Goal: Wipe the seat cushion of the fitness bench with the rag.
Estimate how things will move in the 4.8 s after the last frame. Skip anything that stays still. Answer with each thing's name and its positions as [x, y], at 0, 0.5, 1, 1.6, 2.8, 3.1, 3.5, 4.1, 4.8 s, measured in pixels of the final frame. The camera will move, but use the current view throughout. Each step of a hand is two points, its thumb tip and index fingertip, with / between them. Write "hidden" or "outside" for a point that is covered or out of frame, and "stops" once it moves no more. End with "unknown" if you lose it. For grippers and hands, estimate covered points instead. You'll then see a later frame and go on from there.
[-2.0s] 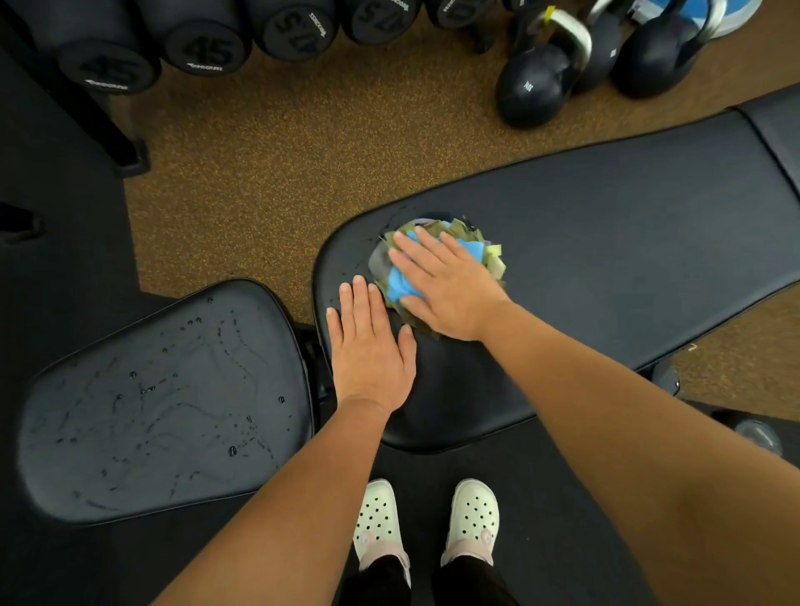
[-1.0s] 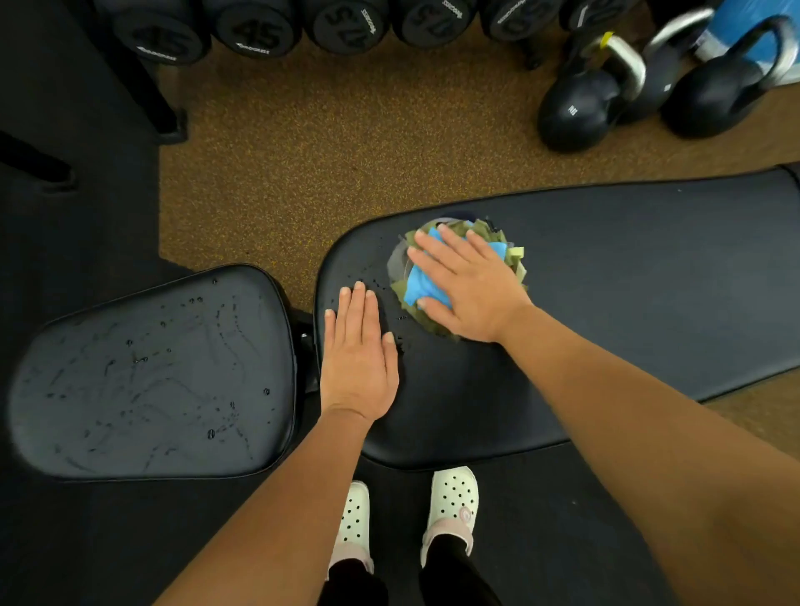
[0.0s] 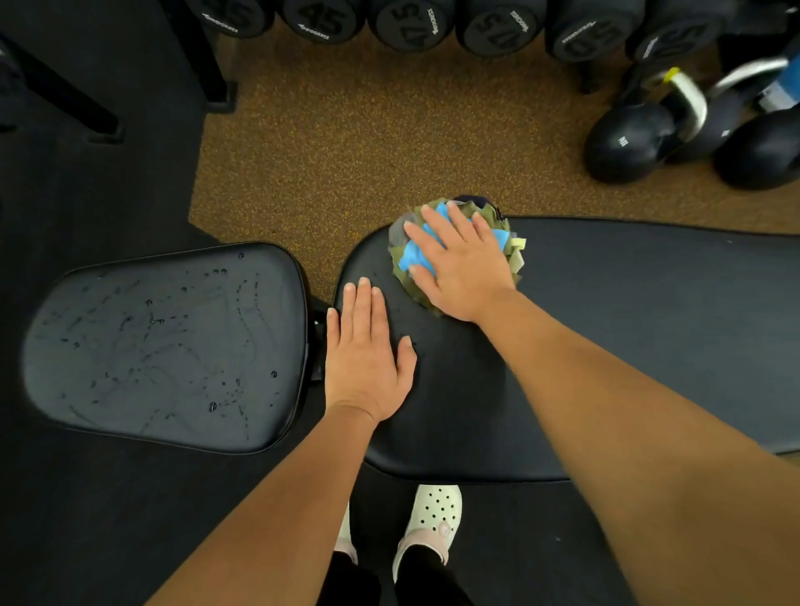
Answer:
blue and olive green rag: [456, 254] [453, 257] [445, 276] [407, 315] [384, 321] [407, 304] [396, 333] [389, 326] [388, 401]
left hand: [402, 338]/[370, 292] [402, 338]/[372, 293] [398, 339]/[369, 291] [381, 327]/[371, 284] [298, 331]/[289, 288] stops
right hand: [417, 264]/[415, 225] [410, 263]/[415, 222] [398, 269]/[415, 237] [383, 316]/[380, 303] [337, 334]/[351, 289] [362, 308]/[375, 265] [361, 347]/[362, 305] [342, 344]/[351, 299] [362, 449]/[342, 402]

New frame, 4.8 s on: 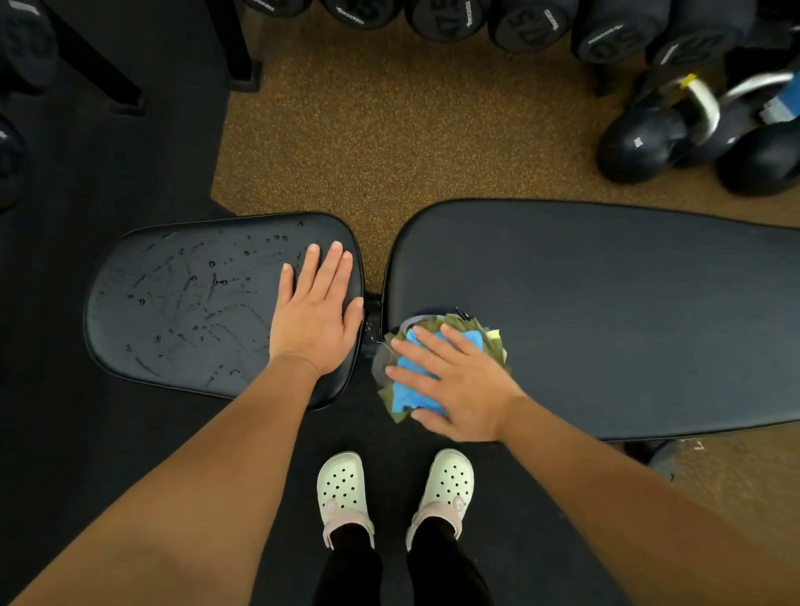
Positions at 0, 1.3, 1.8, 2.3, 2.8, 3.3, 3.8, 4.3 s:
blue and olive green rag: [439, 365] [452, 378] [445, 314] [433, 269] [426, 255] [424, 273] [435, 265] [439, 266]
right hand: [415, 408]/[394, 365] [425, 419]/[410, 371] [405, 328]/[403, 290] [394, 291]/[390, 261] [385, 277]/[389, 259] [386, 295]/[384, 276] [399, 282]/[395, 248] [403, 277]/[404, 247]

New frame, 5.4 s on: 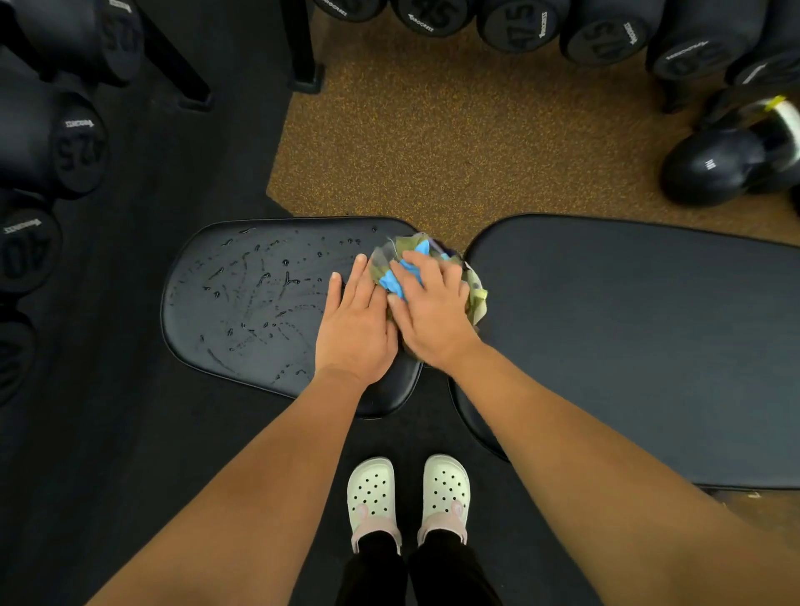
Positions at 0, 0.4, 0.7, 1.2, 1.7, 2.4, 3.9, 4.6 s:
blue and olive green rag: [428, 284] [424, 274] [402, 299] [380, 291] [354, 269] [355, 289] [358, 299] [364, 321]
left hand: [391, 306]/[383, 272] [375, 298]/[360, 261] [358, 287]/[344, 253] [427, 298]/[410, 252] [396, 269]/[373, 229] [398, 300]/[391, 259] [395, 320]/[396, 275] [420, 327]/[390, 279]
right hand: [397, 288]/[404, 265] [390, 282]/[398, 249] [361, 296]/[370, 266] [441, 292]/[441, 255] [438, 297]/[439, 249] [426, 284]/[432, 251] stops

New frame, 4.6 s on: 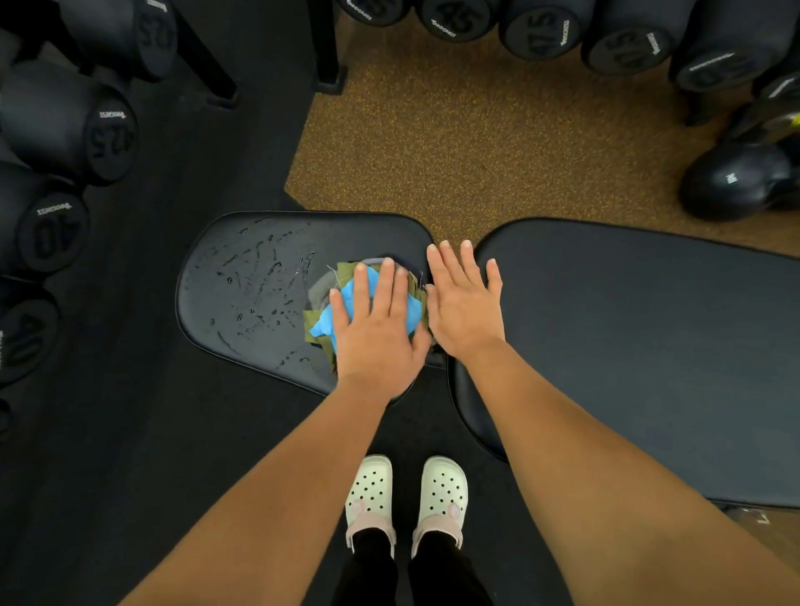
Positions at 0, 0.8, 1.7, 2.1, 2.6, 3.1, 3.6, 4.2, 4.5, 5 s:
blue and olive green rag: [368, 315] [336, 291] [321, 297] [336, 304] [348, 289] [350, 280] [349, 266] [336, 256] [344, 292] [342, 314]
left hand: [422, 323]/[395, 275] [383, 298]/[362, 253] [365, 317]/[355, 271] [375, 326]/[370, 280] [386, 317]/[387, 267] [386, 307]/[387, 259] [387, 285]/[389, 243] [377, 269]/[376, 227] [379, 318]/[388, 276] [378, 340]/[383, 294]

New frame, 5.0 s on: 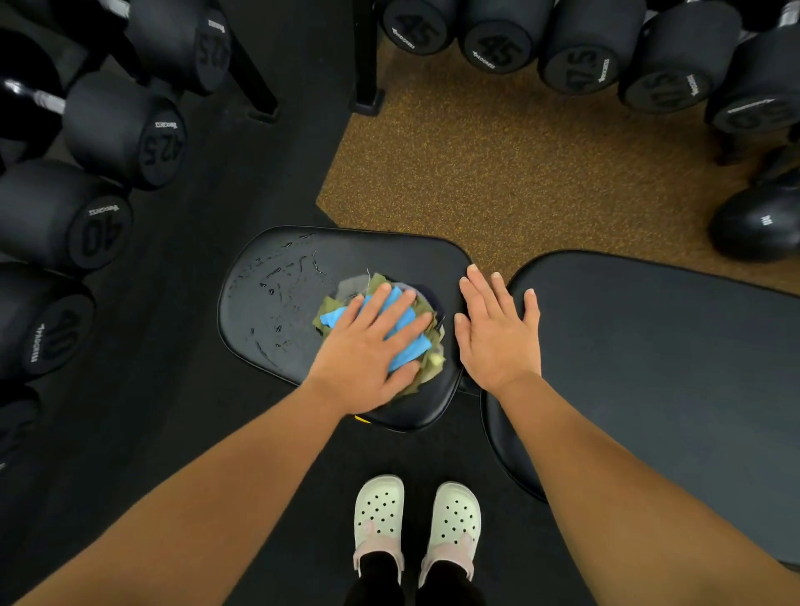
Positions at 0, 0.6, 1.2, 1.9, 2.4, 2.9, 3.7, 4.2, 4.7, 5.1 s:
blue and olive green rag: [380, 334] [346, 343] [340, 324] [321, 336] [333, 336] [328, 312] [325, 262] [340, 261] [360, 296] [356, 330]
left hand: [414, 362]/[421, 316] [386, 351]/[369, 308] [377, 342]/[373, 299] [363, 342]/[342, 303] [371, 343]/[354, 303] [367, 319]/[345, 278] [363, 265]/[341, 228] [382, 266]/[358, 231] [400, 304]/[377, 266] [366, 305]/[377, 290]
right hand: [463, 313]/[468, 276] [463, 312]/[468, 276] [462, 312]/[467, 278] [463, 314]/[468, 280] [463, 313]/[467, 279] [461, 312]/[467, 280] [463, 312]/[468, 277] [461, 312]/[467, 277] [462, 313]/[467, 279] [390, 302]/[383, 276]

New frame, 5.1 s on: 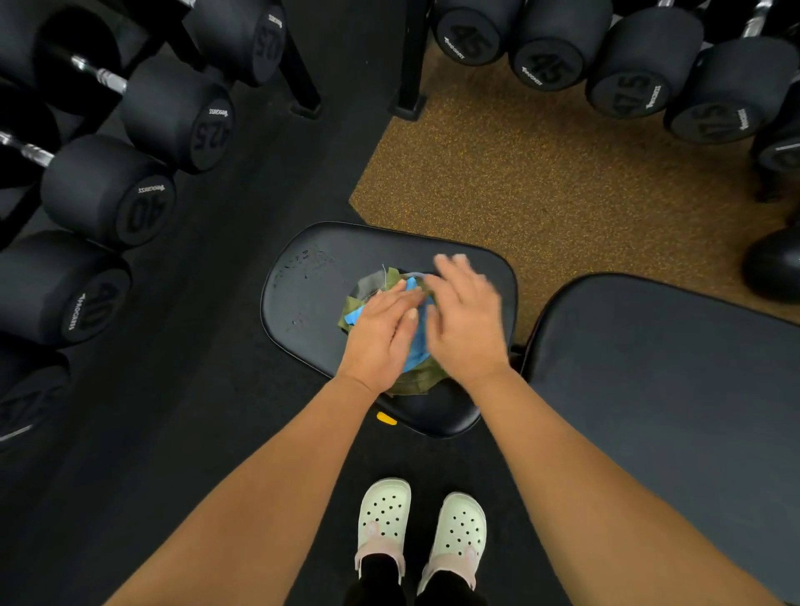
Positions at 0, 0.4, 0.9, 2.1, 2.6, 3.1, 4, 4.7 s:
blue and olive green rag: [400, 331] [395, 342] [392, 312] [362, 269] [342, 271] [334, 265] [365, 247] [359, 257]
left hand: [414, 308]/[423, 294] [334, 331]/[322, 303] [313, 331]/[288, 299] stops
right hand: [437, 308]/[430, 281] [362, 326]/[363, 286] [358, 301]/[368, 274] [323, 268]/[332, 231] [304, 284]/[308, 246] [301, 285]/[300, 251] [325, 245]/[336, 220] [332, 275]/[323, 250]

